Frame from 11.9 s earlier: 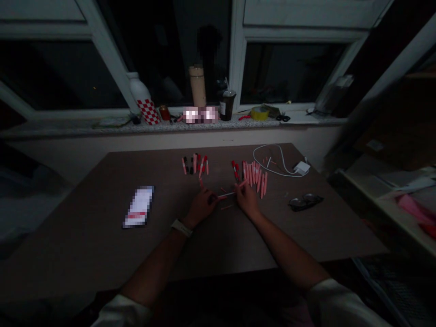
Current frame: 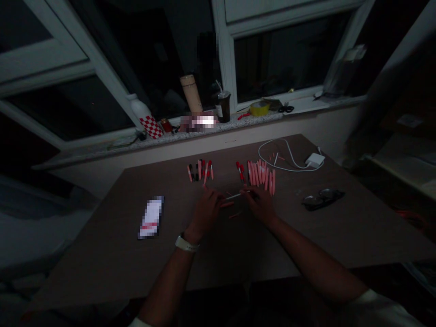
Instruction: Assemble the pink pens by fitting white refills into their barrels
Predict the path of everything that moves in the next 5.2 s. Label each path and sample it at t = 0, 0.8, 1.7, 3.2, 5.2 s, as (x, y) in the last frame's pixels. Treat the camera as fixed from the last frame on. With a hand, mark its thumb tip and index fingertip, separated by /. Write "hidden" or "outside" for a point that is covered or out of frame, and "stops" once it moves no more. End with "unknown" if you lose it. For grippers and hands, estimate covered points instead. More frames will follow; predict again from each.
pink pen grip with white refill: (230, 198) (232, 195) (234, 202) (241, 193) (241, 196)
left hand: (223, 200)/(225, 199) (219, 202)/(220, 200) (224, 206)/(225, 205) (230, 211)/(228, 207) unknown
right hand: (243, 192)/(242, 191) (250, 184)/(251, 189) (236, 199)/(237, 201) (242, 189)/(244, 193) (242, 191)/(244, 199)

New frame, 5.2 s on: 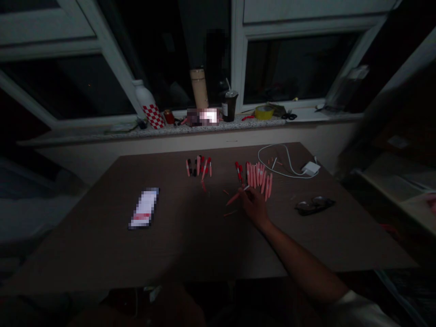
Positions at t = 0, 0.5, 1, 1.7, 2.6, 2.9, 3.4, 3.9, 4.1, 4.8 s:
right hand: (240, 189)/(241, 197) (240, 188)/(239, 195) (239, 188)/(236, 195) (230, 196)/(229, 198) (229, 204)/(229, 197) (231, 202)/(231, 195) (232, 202)/(231, 195) (231, 203)/(230, 197) (230, 203)/(230, 197) (228, 200)/(229, 197)

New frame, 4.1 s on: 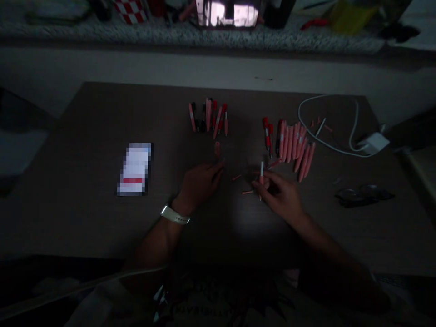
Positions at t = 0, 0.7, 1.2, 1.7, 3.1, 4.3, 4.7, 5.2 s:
pink pen grip with white refill: (262, 179) (257, 175) (256, 174) (256, 172) (309, 160) (246, 184) (250, 191) (251, 193)
pink pen barrel: (274, 164) (274, 164) (274, 164) (274, 164) hidden (217, 167) (229, 176) (233, 180)
left hand: (222, 174)/(226, 162) (229, 173)/(233, 161) (235, 181)/(241, 173) (247, 188)/(247, 183) unknown
right hand: (256, 185)/(255, 175) (252, 179)/(251, 172) (250, 177)/(249, 171) (252, 176)/(250, 171) (310, 161)/(297, 150) (250, 193)/(240, 182) (247, 194)/(239, 181) (245, 197)/(245, 193)

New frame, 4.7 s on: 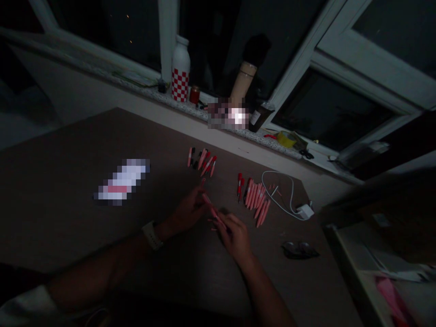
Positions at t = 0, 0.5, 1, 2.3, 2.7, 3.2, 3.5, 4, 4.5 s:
pink pen grip with white refill: (220, 222) (221, 223) (218, 221) (215, 217) (216, 216) (217, 216) (217, 216) (214, 214) (215, 218)
pink pen barrel: (208, 203) (211, 208) (210, 205) (215, 201) (215, 200) (216, 200) (216, 199) (212, 196) (215, 200)
left hand: (211, 203)/(209, 197) (216, 210)/(213, 211) (216, 212)/(215, 209) (216, 215)/(213, 197) (217, 216)/(214, 197) (218, 217)/(217, 201) (217, 218)/(216, 201) (215, 211)/(212, 196) (216, 213)/(212, 196)
right hand: (218, 224)/(214, 212) (216, 225)/(216, 223) (214, 225)/(213, 220) (216, 220)/(217, 205) (217, 220)/(218, 206) (217, 220)/(219, 205) (217, 220)/(218, 206) (212, 223)/(218, 208) (211, 225)/(215, 210)

